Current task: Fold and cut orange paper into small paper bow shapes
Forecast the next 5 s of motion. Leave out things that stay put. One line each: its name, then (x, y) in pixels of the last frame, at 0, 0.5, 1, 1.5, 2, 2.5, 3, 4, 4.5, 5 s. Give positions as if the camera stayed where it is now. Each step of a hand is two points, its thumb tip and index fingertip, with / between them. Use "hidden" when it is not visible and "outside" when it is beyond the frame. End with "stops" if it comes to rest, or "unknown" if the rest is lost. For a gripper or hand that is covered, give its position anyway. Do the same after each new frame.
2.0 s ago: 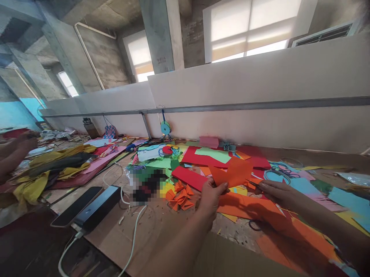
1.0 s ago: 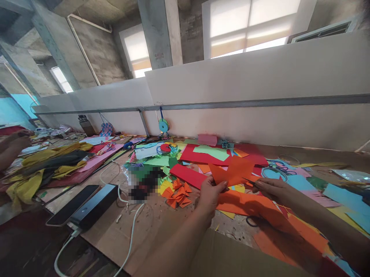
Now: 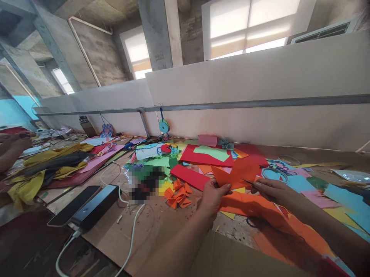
small orange paper bow cutout: (238, 173) (235, 174) (238, 178) (240, 180) (240, 180) (241, 182) (239, 179) (240, 179) (239, 181) (244, 180)
left hand: (234, 185)/(230, 180) (234, 184)/(229, 180) (237, 187)/(233, 182) (238, 189)/(234, 184) (238, 189)/(233, 185) (242, 192)/(237, 188) (231, 183)/(229, 181) (238, 186)/(237, 191) (238, 187)/(235, 191) (242, 188)/(241, 195)
right hand: (253, 182)/(253, 195) (253, 181)/(251, 193) (252, 182)/(252, 192) (251, 183)/(259, 195) (250, 182)/(264, 197) (249, 183)/(263, 195) (253, 187)/(257, 189) (258, 195)/(245, 188) (247, 192)/(248, 193) (248, 184)/(254, 191)

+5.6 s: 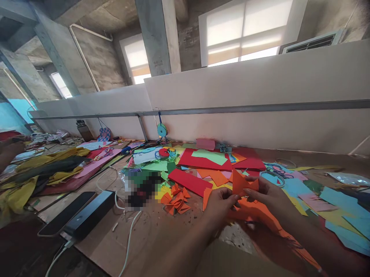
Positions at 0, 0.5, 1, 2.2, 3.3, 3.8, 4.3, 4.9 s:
right hand: (244, 188)/(245, 184) (248, 185)/(250, 190) (245, 187)/(247, 192) (243, 189)/(247, 196) (246, 192)/(247, 190) (247, 190)/(256, 196) (250, 191)/(246, 187) (247, 193)/(241, 190)

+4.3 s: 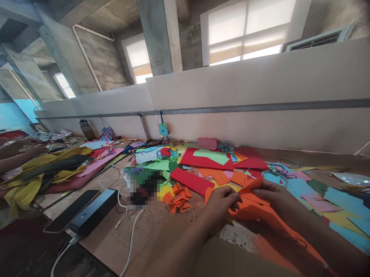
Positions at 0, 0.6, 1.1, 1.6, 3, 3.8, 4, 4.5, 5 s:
small orange paper bow cutout: (251, 185) (249, 189) (254, 192) (250, 192) (249, 192) (252, 188) stops
left hand: (240, 193)/(239, 202) (241, 194)/(239, 206) (240, 192)/(243, 206) (243, 192)/(243, 206) (244, 196)/(241, 207) (242, 193)/(242, 202) (244, 197)/(242, 202) (244, 197)/(243, 202) (247, 197)/(244, 203)
right hand: (252, 191)/(248, 187) (249, 192)/(243, 189) (249, 194)/(251, 193) (250, 194)/(247, 190) (248, 191)/(247, 187) (251, 185)/(252, 191) (251, 185)/(251, 192) (253, 184)/(252, 189) (248, 187)/(249, 195)

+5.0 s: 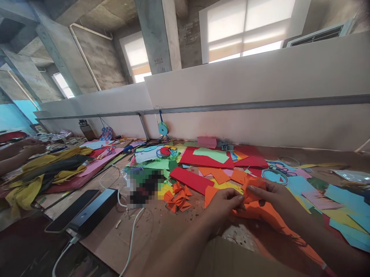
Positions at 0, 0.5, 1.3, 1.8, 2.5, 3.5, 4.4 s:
small orange paper bow cutout: (253, 188) (248, 185) (249, 184) (249, 187) (253, 188) (253, 189) (238, 191)
left hand: (247, 196)/(244, 202) (244, 194)/(243, 200) (243, 191)/(241, 197) (243, 194)/(241, 198) (243, 199)/(243, 204) (242, 193)/(243, 202) (242, 194)/(237, 191)
right hand: (248, 186)/(249, 193) (244, 189)/(252, 200) (243, 189)/(249, 198) (246, 189)/(249, 196) (243, 192)/(244, 195) (256, 182)/(254, 183) (243, 197)/(241, 199)

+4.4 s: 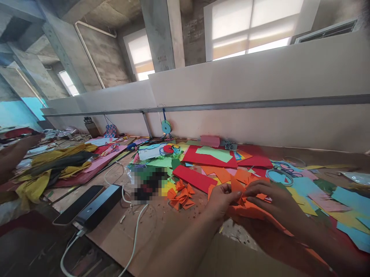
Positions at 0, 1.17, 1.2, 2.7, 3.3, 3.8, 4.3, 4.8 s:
small orange paper bow cutout: (243, 190) (245, 190) (245, 190) (242, 193) (245, 190) (247, 186) (252, 190) (251, 190)
left hand: (247, 193)/(241, 191) (245, 191)/(242, 191) (245, 191)/(242, 191) (242, 190)/(240, 193) (251, 201)/(247, 193) (251, 204)/(250, 189) (247, 197)/(245, 196) (250, 193)/(246, 197)
right hand: (248, 196)/(246, 199) (247, 194)/(251, 201) (247, 194)/(251, 202) (249, 202)/(241, 199) (246, 196)/(248, 201) (248, 196)/(250, 190) (247, 193)/(251, 199) (250, 191)/(254, 199)

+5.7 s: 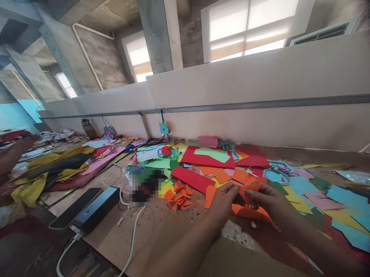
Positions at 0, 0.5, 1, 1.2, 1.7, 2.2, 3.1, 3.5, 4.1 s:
small orange paper bow cutout: (249, 190) (248, 189) (246, 189) (247, 188) (249, 187) (241, 196) (243, 197) stops
left hand: (240, 185)/(243, 196) (245, 192)/(241, 197) (241, 188)/(238, 194) (243, 190)/(240, 195) (235, 182)/(227, 187) (239, 193)/(234, 197) (246, 199)/(239, 200) (243, 196)/(237, 198) (242, 194)/(240, 201)
right hand: (246, 190)/(247, 195) (247, 189)/(248, 195) (243, 195)/(249, 202) (243, 195)/(249, 202) (244, 192)/(250, 204) (245, 204)/(242, 203) (241, 206)/(242, 211) (242, 200)/(245, 207) (243, 200)/(249, 206)

